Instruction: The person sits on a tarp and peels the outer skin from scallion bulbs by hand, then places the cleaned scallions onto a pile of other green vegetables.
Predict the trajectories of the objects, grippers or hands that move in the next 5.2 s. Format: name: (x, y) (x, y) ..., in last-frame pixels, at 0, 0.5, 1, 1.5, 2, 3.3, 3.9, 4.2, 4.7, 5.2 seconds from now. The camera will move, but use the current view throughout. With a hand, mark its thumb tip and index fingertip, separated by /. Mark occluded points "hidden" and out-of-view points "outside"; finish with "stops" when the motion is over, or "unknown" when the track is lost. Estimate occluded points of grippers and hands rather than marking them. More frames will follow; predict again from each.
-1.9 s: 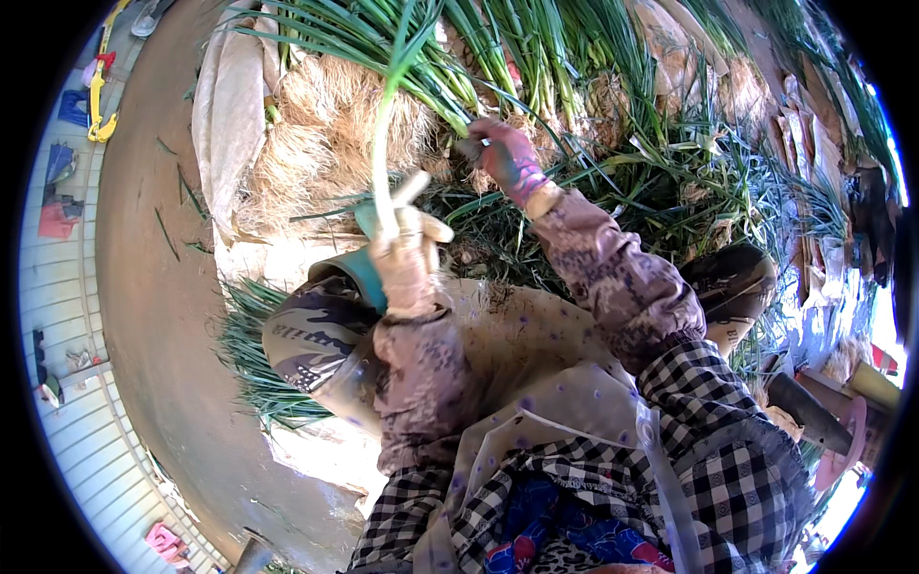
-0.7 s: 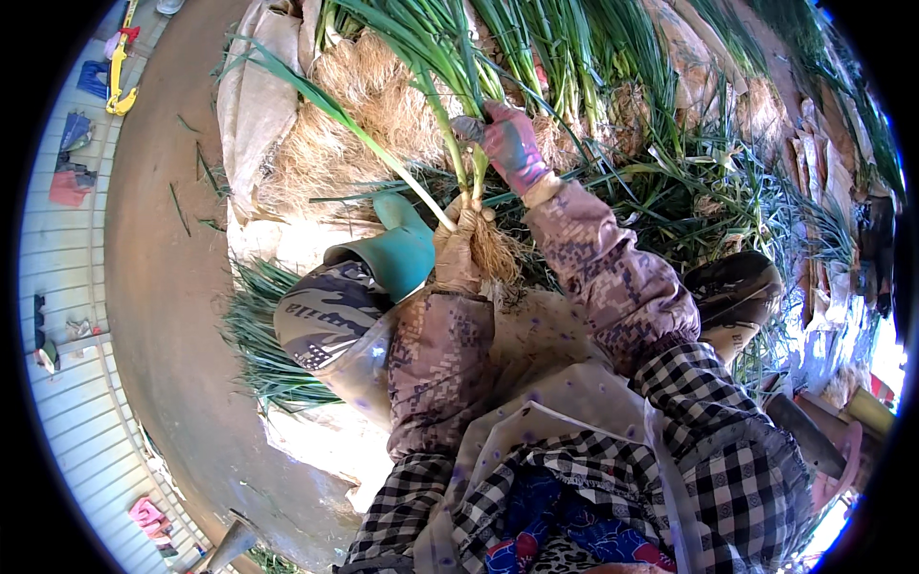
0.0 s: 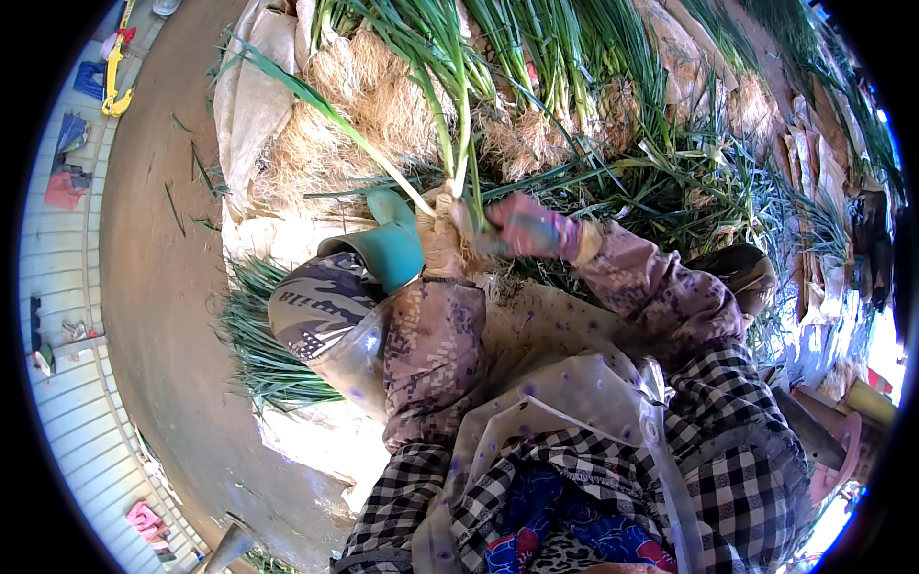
bunch of peeled scallions with roots: (442, 179) (433, 177) (433, 179) (435, 174) (443, 168) (458, 187) (479, 179) (475, 176) (430, 176) (429, 182)
small knife: (485, 244) (527, 187) (426, 102) (537, 206) (666, 258) (484, 140) (501, 120) (509, 112) (521, 99) hidden
clump of unpeeled scallions: hidden hidden hidden hidden hidden hidden hidden (484, 71) (484, 71) (493, 99)
left hand: (437, 191)/(444, 186) (454, 195)/(450, 188) (462, 212)/(473, 204) (465, 205)/(472, 209) (475, 192)/(471, 187) (488, 198)/(505, 197) (480, 188)/(494, 182) (484, 182)/(522, 177) (474, 188)/(486, 177) (482, 184)/(475, 166)
right hand: (478, 250)/(478, 239) (528, 169)/(517, 175) (418, 101)/(420, 102) (522, 204)/(517, 200) (657, 253)/(653, 238) (487, 125)/(480, 132) (615, 174)/(590, 182) (769, 185)/(763, 179) (509, 99)/(514, 90) (513, 79)/(512, 77)

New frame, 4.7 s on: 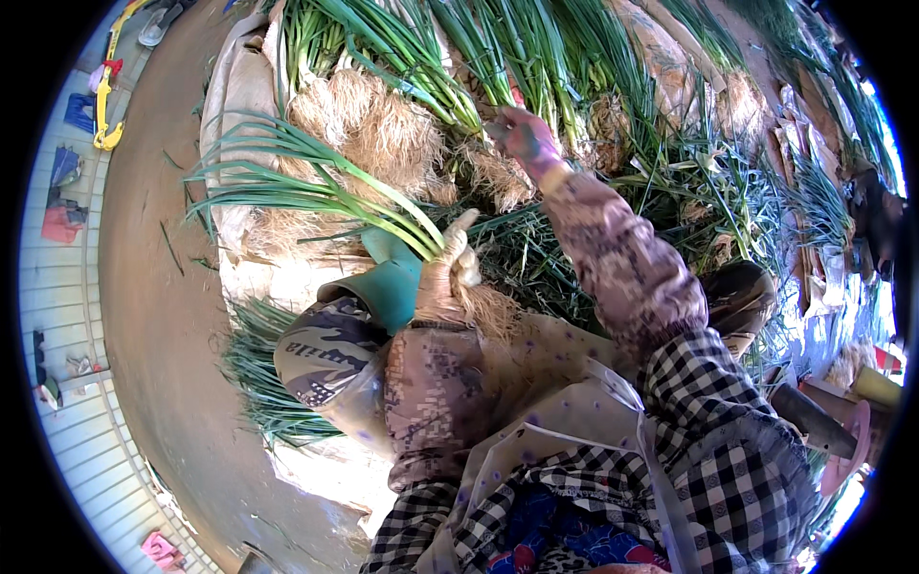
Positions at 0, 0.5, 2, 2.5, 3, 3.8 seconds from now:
bunch of peeled scallions with roots: (409, 230) (409, 235) (399, 243) (402, 242) (384, 242) (388, 238)
small knife: (495, 132) hidden hidden (568, 201) hidden hidden
clump of unpeeled scallions: (457, 112) (465, 142) (477, 207) stops
left hand: (454, 239)/(466, 223) (462, 233)/(454, 212) (434, 237)/(451, 232) (455, 235)/(471, 231) (404, 243)/(413, 240) (420, 237)/(440, 227)
right hand: (482, 134)/(487, 122) (484, 118)/(483, 112) (644, 186)/(626, 188) (627, 200)/(577, 157) (520, 310)/(519, 302) (608, 187)/(604, 181)

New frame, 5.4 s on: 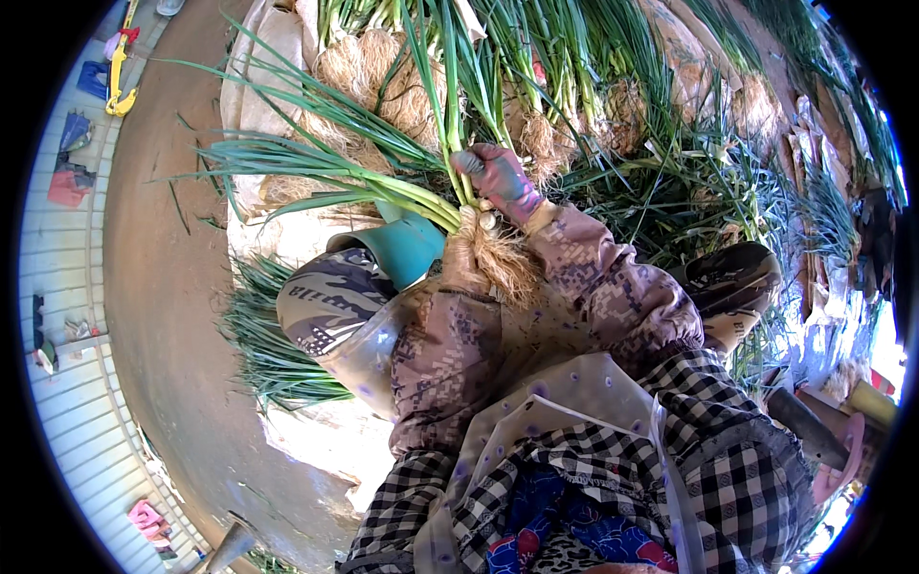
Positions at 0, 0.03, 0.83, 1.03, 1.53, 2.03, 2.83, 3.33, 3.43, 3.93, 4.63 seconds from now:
bunch of peeled scallions with roots: (434, 204) (432, 205) (415, 204) (359, 218) (381, 211) (420, 228) (385, 209) (350, 214) (372, 202) (492, 185) (509, 183)
small knife: (465, 162) (470, 159) (432, 154) (423, 153) (401, 150) hidden hidden hidden hidden hidden hidden
clump of unpeeled scallions: (491, 122) (491, 122) (491, 122) (491, 122) (491, 122) (491, 122) (491, 122) (497, 73) (534, 51) (587, 103) hidden
left hand: (463, 207)/(480, 205) (460, 209)/(477, 206) (434, 202)/(448, 209) (390, 214)/(403, 193) (398, 214)/(411, 194) (458, 225)/(471, 227) (400, 198)/(423, 175) (380, 220)/(388, 182) (411, 203)/(408, 154) (531, 181)/(530, 183) (539, 193)/(558, 193)
right hand: (453, 163)/(460, 163) (454, 162)/(455, 166) (542, 299)/(544, 299) (550, 301)/(547, 300) (405, 124)/(398, 141) (475, 233)/(476, 232) (489, 199)/(492, 192) (511, 93)/(498, 102) (563, 49)/(543, 54) (547, 53)/(529, 59) (592, 111)/(550, 88)

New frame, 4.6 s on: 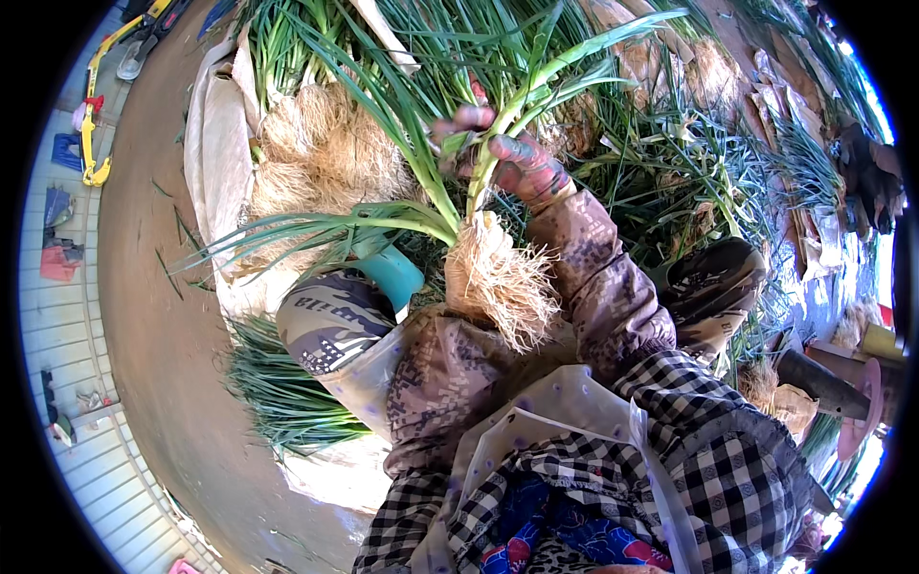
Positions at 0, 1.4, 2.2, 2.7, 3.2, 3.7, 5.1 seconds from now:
bunch of peeled scallions with roots: (448, 222) (436, 237) (420, 247) (424, 241) (342, 239) (383, 235) (385, 226)
small knife: hidden (492, 184) (469, 208) (455, 223) hidden hidden hidden
scallion with shaggy roots: (485, 165) (472, 195) (702, 193) (690, 166) stops
left hand: (479, 226)/(499, 221) (467, 230)/(478, 220) (449, 237)/(462, 227) (456, 233)/(459, 226) (369, 227)/(390, 217) (421, 221)/(431, 210) (421, 226)/(432, 209)
right hand: (503, 140)/(462, 124) (489, 184)/(484, 193) (666, 182)/(684, 176) (453, 211)/(442, 209) (509, 245)/(507, 241) (489, 165)/(492, 163) (523, 160)/(530, 133)

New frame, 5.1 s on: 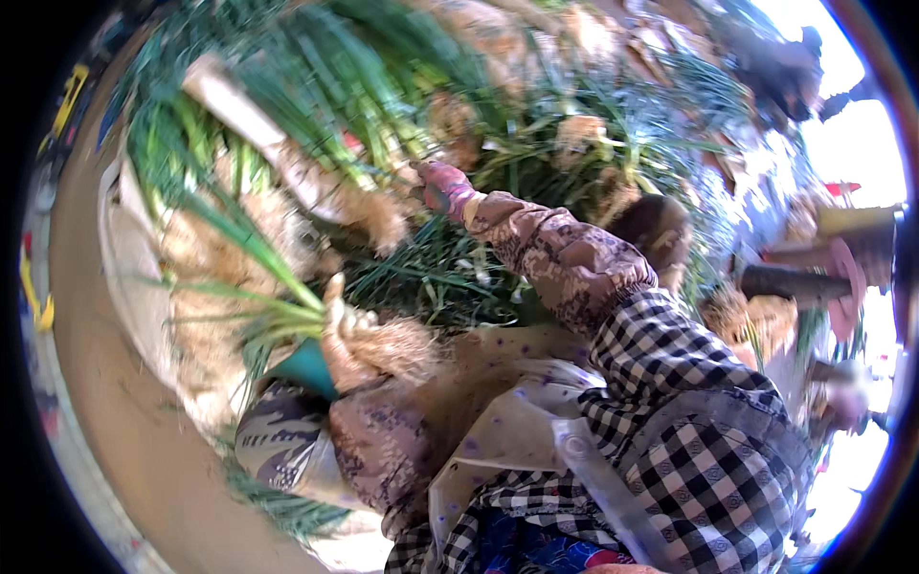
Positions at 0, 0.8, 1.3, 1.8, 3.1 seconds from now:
bunch of peeled scallions with roots: (304, 309) (322, 313) (335, 310) (346, 303) (345, 311)
small knife: hidden (424, 206) (386, 307) (327, 224) (363, 246)
handful of leafy scallions: (391, 151) (376, 163) (350, 258) hidden hidden
left hand: (337, 298)/(343, 277) (349, 294)/(352, 276) (361, 292)/(370, 292) (367, 300)/(369, 296) (359, 301)/(374, 296)
right hand: (420, 193)/(420, 164) (416, 179)/(409, 169) (393, 301)/(380, 291) (316, 230)/(325, 222) (359, 229)/(355, 237)

